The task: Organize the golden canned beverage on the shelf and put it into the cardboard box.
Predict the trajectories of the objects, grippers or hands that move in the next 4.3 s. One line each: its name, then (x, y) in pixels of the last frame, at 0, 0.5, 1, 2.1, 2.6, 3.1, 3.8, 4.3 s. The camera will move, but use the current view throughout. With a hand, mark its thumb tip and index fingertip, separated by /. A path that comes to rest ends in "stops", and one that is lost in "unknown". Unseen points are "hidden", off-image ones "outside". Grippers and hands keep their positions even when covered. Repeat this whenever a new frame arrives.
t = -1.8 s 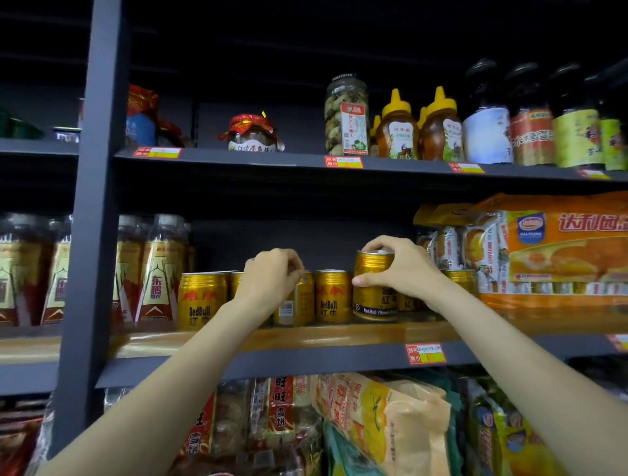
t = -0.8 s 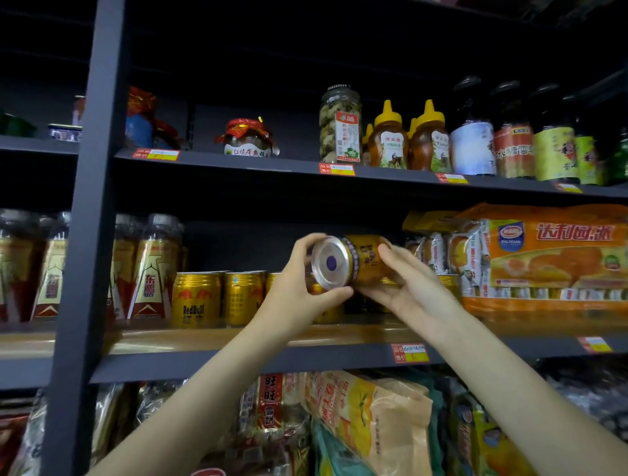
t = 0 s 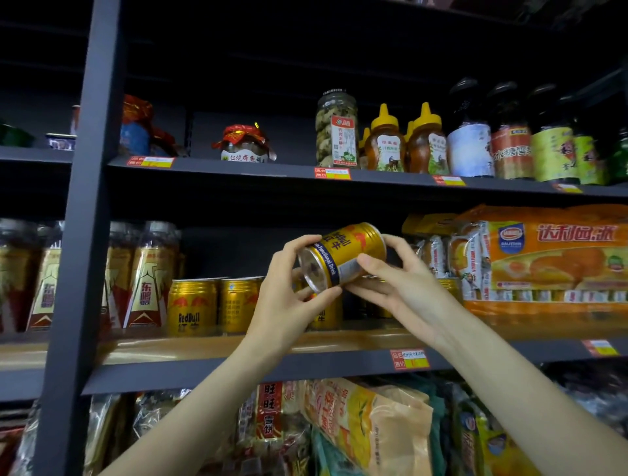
gold Red Bull can: (342, 257) (346, 259) (348, 255) (381, 262) (365, 301) (356, 298) stops
gold Red Bull can: hidden hidden hidden (387, 304) (387, 304) (387, 304) (390, 298) (396, 283)
left hand: (342, 287)/(324, 237) (342, 287)/(321, 244) (344, 284)/(321, 245) (315, 286)/(322, 261) (309, 285)/(311, 262) (325, 276)/(321, 270) (319, 269)/(317, 275) (323, 271)/(322, 267)
right hand: (358, 258)/(365, 234) (354, 258)/(366, 235) (360, 263)/(371, 233) (378, 245)/(396, 226) (353, 300)/(363, 276) (351, 296)/(350, 273) (370, 287)/(383, 269) (379, 258)/(393, 239)

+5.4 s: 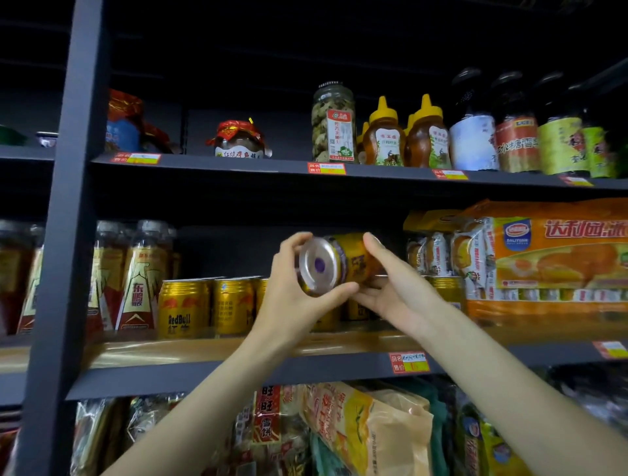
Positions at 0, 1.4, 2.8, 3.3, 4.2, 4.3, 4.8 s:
gold Red Bull can: (339, 263) (368, 302) (360, 303) stops
gold Red Bull can: hidden hidden (384, 297) (401, 271) (403, 257) (400, 255) (410, 257)
left hand: (353, 284)/(316, 230) (319, 290)/(316, 263) (359, 303)/(354, 269) (365, 285)/(351, 262) (397, 267)/(369, 247) (403, 275)/(369, 236) (403, 282)/(380, 228)
right hand: (358, 239)/(351, 242) (356, 288)/(366, 274) (382, 294)/(362, 268) (396, 255)/(386, 237) (424, 244)/(409, 233) (425, 247)/(408, 235) (429, 249)/(423, 233)

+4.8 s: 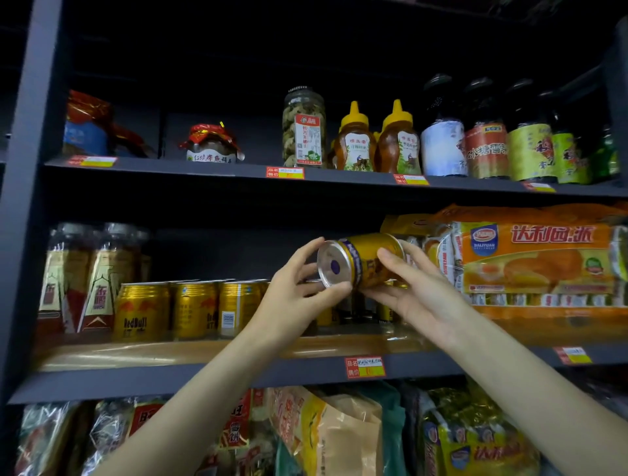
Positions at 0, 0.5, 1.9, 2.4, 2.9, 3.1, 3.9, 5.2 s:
gold Red Bull can: (361, 262) (370, 267) (326, 307) (327, 306) (327, 308) (328, 308) (311, 308) (311, 308)
gold Red Bull can: hidden hidden hidden (348, 288) (350, 289) (360, 276) (363, 282) (326, 264)
left hand: (351, 287)/(331, 233) (307, 286)/(309, 255) (295, 295)/(297, 280) (344, 282)/(339, 271) (331, 313)/(343, 276) (332, 319)/(344, 276) (389, 328)/(362, 264) (334, 300)/(332, 279)
right hand: (379, 254)/(378, 238) (350, 293)/(374, 224) (313, 312)/(313, 274) (359, 288)/(339, 259) (346, 287)/(334, 275) (354, 274)/(344, 256) (357, 241)/(367, 241) (342, 242)/(325, 234)

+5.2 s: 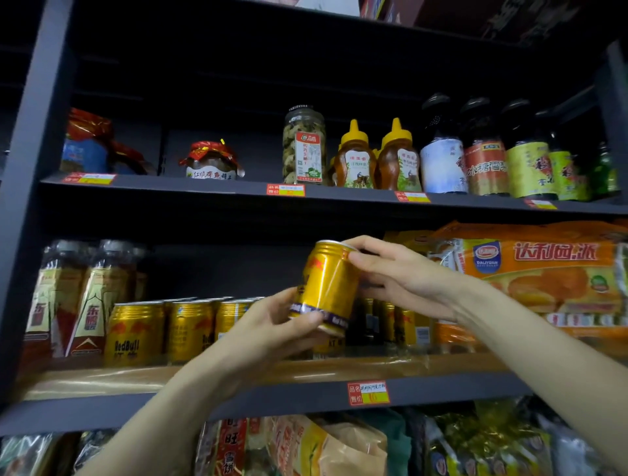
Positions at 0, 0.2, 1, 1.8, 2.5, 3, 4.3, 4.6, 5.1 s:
gold Red Bull can: (328, 288) (334, 290) (346, 286) (332, 313) (326, 326) (335, 327) (329, 331) stops
gold Red Bull can: (417, 329) (417, 329) (417, 329) (417, 329) (417, 329) (411, 325) (339, 274) (325, 278) (333, 288)
left hand: (336, 323)/(333, 300) (330, 321)/(332, 295) (298, 300)/(302, 275) (284, 311)/(294, 277) (289, 309)/(295, 277) (338, 313)/(346, 285) (338, 288)/(320, 260) (329, 305)/(313, 248) (331, 302)/(306, 265)
right hand: (343, 262)/(325, 252) (343, 260)/(327, 251) (353, 269)/(352, 256) (317, 296)/(337, 275) (332, 303)/(336, 291) (386, 314)/(399, 293) (350, 268)/(353, 237) (350, 264)/(346, 248) (346, 272)/(353, 259)

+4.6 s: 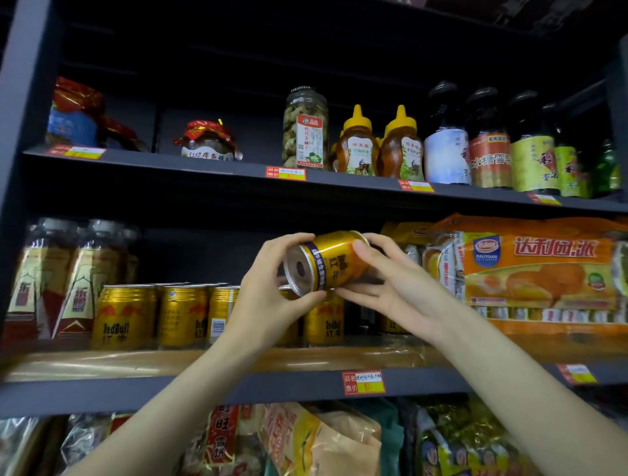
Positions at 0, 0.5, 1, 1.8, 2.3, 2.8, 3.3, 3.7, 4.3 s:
gold Red Bull can: (328, 263) (335, 273) (342, 275) (367, 280) (371, 311) (364, 308) (360, 314) stops
gold Red Bull can: (391, 314) (391, 314) (391, 314) (391, 314) (391, 314) (391, 314) (395, 312) (404, 298) (380, 264)
left hand: (328, 293)/(314, 234) (330, 290)/(306, 251) (326, 306)/(319, 243) (293, 293)/(296, 258) (334, 311)/(328, 272) (342, 311)/(329, 280) (344, 308)/(332, 275) (341, 310)/(330, 279) (377, 307)/(358, 272)
right hand: (351, 251)/(347, 235) (347, 259)/(353, 247) (363, 255)/(353, 268) (372, 253)/(373, 246) (349, 306)/(367, 287) (354, 313)/(351, 286) (372, 300)/(374, 278) (387, 297)/(387, 264) (375, 258)/(367, 231)

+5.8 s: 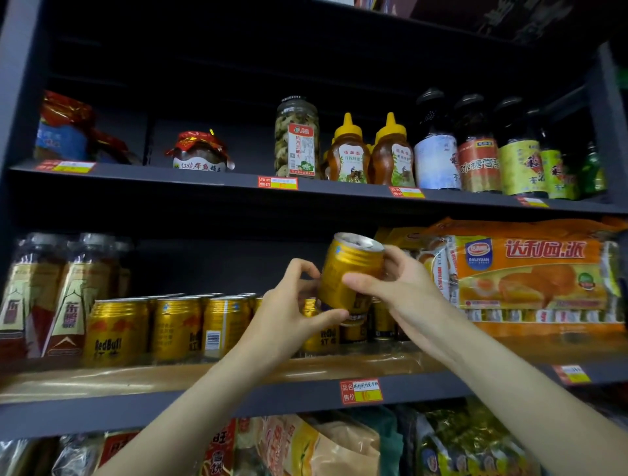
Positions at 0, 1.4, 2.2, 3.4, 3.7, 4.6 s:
gold Red Bull can: (351, 274) (366, 325) stops
gold Red Bull can: hidden hidden (384, 314) (370, 262) (350, 276) (345, 269)
left hand: (350, 315)/(327, 281) (343, 317)/(333, 291) (359, 334)/(361, 289) (380, 304)/(353, 263) (345, 312)/(334, 241) (340, 296)/(309, 239)
right hand: (343, 285)/(354, 241) (371, 322)/(362, 292) (380, 303)/(361, 276) (390, 255)/(379, 229) (370, 250)/(357, 257) (374, 266)/(363, 247)

